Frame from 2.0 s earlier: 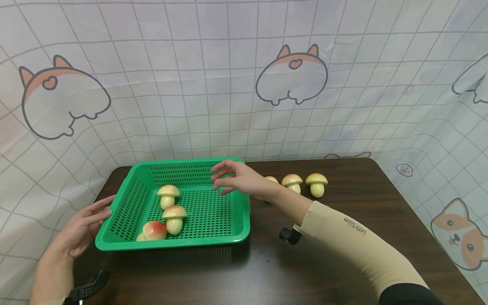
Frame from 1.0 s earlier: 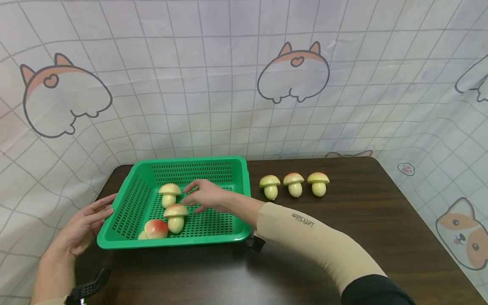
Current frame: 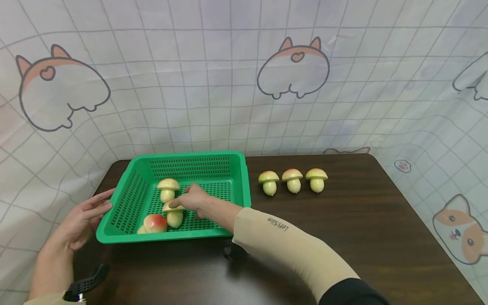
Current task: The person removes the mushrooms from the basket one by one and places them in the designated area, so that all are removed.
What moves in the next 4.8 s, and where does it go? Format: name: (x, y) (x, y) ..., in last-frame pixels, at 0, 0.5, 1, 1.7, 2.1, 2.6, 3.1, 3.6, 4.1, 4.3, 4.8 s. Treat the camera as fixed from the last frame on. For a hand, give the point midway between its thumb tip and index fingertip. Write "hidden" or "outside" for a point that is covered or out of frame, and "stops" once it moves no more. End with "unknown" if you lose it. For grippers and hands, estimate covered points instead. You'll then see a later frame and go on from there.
yellow toy mushroom with reddish cap: (174, 214) (173, 213) (173, 213) (173, 213) (167, 214) (165, 213) (172, 209) (193, 199) (227, 185) (243, 183) (270, 187)
right hand: (179, 196) (175, 201) (174, 206) (173, 205) (169, 205) (167, 204) (173, 200) (194, 191) (227, 178) (242, 175) (269, 180)

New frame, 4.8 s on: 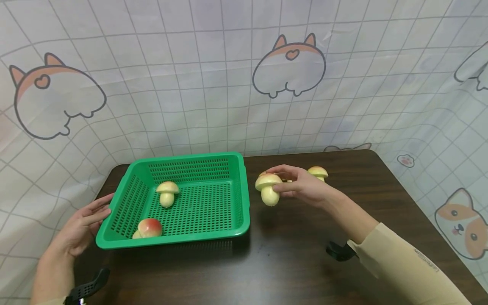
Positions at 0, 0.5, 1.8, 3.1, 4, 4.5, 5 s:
yellow toy mushroom with reddish cap: (268, 188) (277, 203) (275, 212) stops
right hand: (268, 181) (276, 193) (273, 201) (240, 156) (200, 155) (184, 171) (175, 178)

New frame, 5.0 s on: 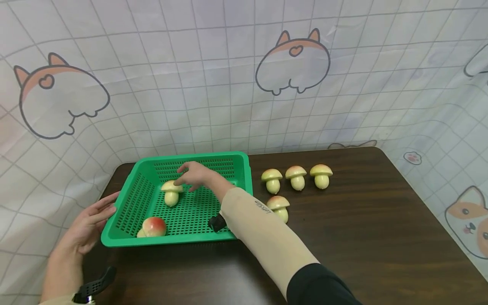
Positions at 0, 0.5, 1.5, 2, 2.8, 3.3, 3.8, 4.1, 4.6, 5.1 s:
yellow toy mushroom with reddish cap: (172, 192) (172, 193) (166, 206) (167, 205) (169, 188) (180, 175) (202, 172) (219, 171) (251, 177) (277, 184)
right hand: (178, 176) (173, 183) (163, 199) (165, 199) (167, 183) (179, 172) (200, 167) (216, 166) (247, 172) (274, 179)

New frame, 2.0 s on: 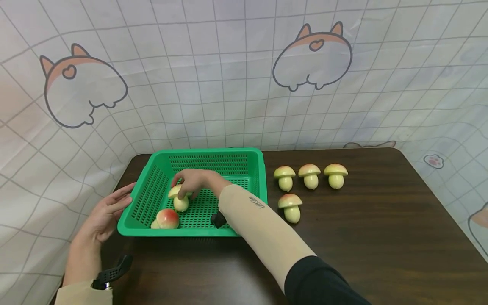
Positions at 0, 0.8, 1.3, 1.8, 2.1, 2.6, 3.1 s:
yellow toy mushroom with reddish cap: (180, 197) (182, 181) (194, 169) (216, 168) (233, 167) (265, 175) (291, 183)
right hand: (178, 192) (181, 176) (193, 166) (214, 162) (230, 162) (261, 169) (288, 177)

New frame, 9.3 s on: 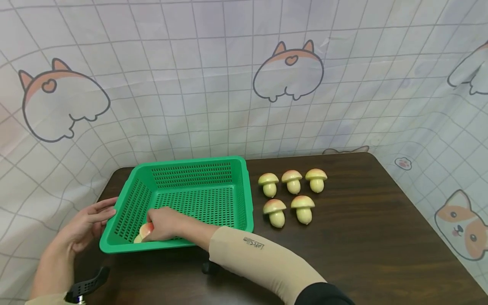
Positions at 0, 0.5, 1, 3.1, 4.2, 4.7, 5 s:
yellow toy mushroom with red cap: (146, 232) (147, 232) (149, 228) (204, 196) (281, 199) (306, 202) (318, 204)
right hand: (150, 230) (153, 228) (154, 221) (204, 191) (279, 193) (304, 196) (315, 198)

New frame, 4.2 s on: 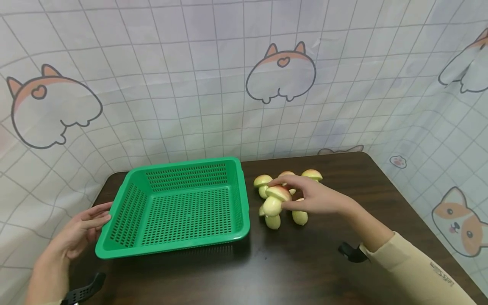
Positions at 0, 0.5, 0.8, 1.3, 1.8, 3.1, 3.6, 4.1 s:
yellow toy mushroom with red cap: (275, 201) (301, 203) (312, 204) (322, 206) (323, 210) (325, 208) stops
right hand: (273, 195) (298, 197) (309, 198) (317, 199) (317, 201) (318, 198) stops

